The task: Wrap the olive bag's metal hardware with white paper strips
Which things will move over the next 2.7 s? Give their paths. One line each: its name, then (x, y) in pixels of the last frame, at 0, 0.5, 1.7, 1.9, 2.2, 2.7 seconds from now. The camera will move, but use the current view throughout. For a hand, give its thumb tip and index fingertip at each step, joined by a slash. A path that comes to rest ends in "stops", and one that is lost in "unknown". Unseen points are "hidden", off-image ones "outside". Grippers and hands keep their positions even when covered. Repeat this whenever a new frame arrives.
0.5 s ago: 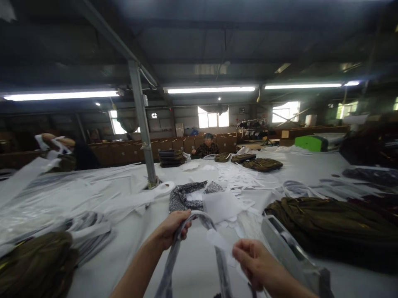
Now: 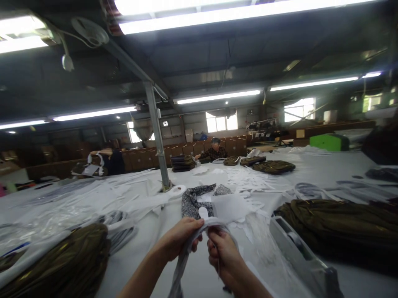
olive bag with white-wrapped handles: (179, 277) (181, 269) hidden hidden hidden (195, 256)
white paper strip: (205, 216) (208, 224) (206, 213) (206, 217) (208, 216) (207, 209)
right hand: (207, 228)/(208, 233) (215, 236)/(212, 232) (203, 206)/(208, 220) (206, 211)/(204, 221) (208, 213)/(207, 220) (209, 213)/(207, 215)

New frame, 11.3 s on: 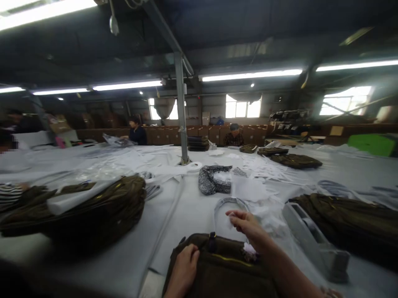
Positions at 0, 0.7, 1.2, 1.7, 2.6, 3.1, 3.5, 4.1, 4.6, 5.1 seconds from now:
olive bag with white-wrapped handles: (221, 272) (216, 277) (211, 278) (210, 277) (211, 277) (207, 278) (208, 276) (209, 275) stops
white paper strip: (231, 221) (212, 239) (206, 231) (199, 237) (194, 247) (192, 247) (193, 246) (191, 246) (192, 246) (195, 244)
left hand: (196, 250)/(199, 257) (197, 251)/(198, 254) (197, 253)/(197, 257) (197, 255)/(197, 258) (192, 250)/(195, 257) (194, 254)/(196, 260) (194, 253)/(195, 247) (191, 251)/(194, 257) (194, 250)/(196, 252) (196, 251)/(198, 249)
right hand: (229, 219)/(226, 216) (213, 232)/(214, 235) (204, 227)/(207, 229) (198, 231)/(199, 232) (198, 238)/(195, 238) (194, 252)/(191, 248) (195, 250)/(193, 255) (193, 251)/(191, 248) (196, 247)/(193, 251) (198, 247)/(195, 250)

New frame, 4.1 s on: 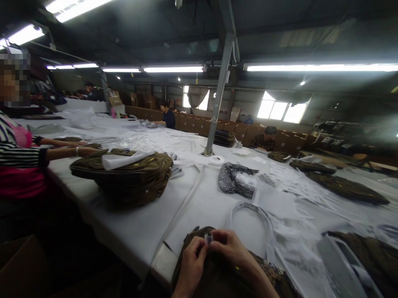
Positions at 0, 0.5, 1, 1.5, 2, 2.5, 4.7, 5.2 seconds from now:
left hand: (208, 243)/(209, 250) (211, 243)/(211, 246) (212, 245)/(214, 243) (213, 245)/(214, 247) stops
right hand: (211, 245)/(207, 240) (213, 241)/(209, 243) (215, 242)/(211, 244) (213, 240)/(209, 244) (214, 239)/(212, 244) (214, 241)/(212, 244) outside outside

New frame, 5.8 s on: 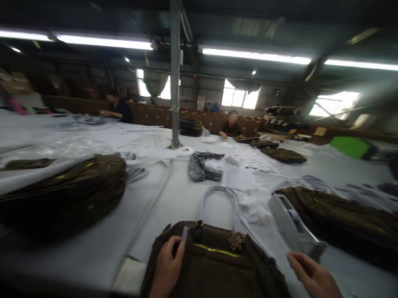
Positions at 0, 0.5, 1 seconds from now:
olive bag with white-wrapped handles: (215, 265) (195, 270) (194, 269)
piece of clear tape: (288, 256) (179, 243) (180, 242)
left hand: (183, 242)/(182, 247) (178, 246)/(180, 249) (176, 247)/(180, 249)
right hand: (286, 260)/(284, 261) (181, 245)/(180, 252) (182, 242)/(184, 250)

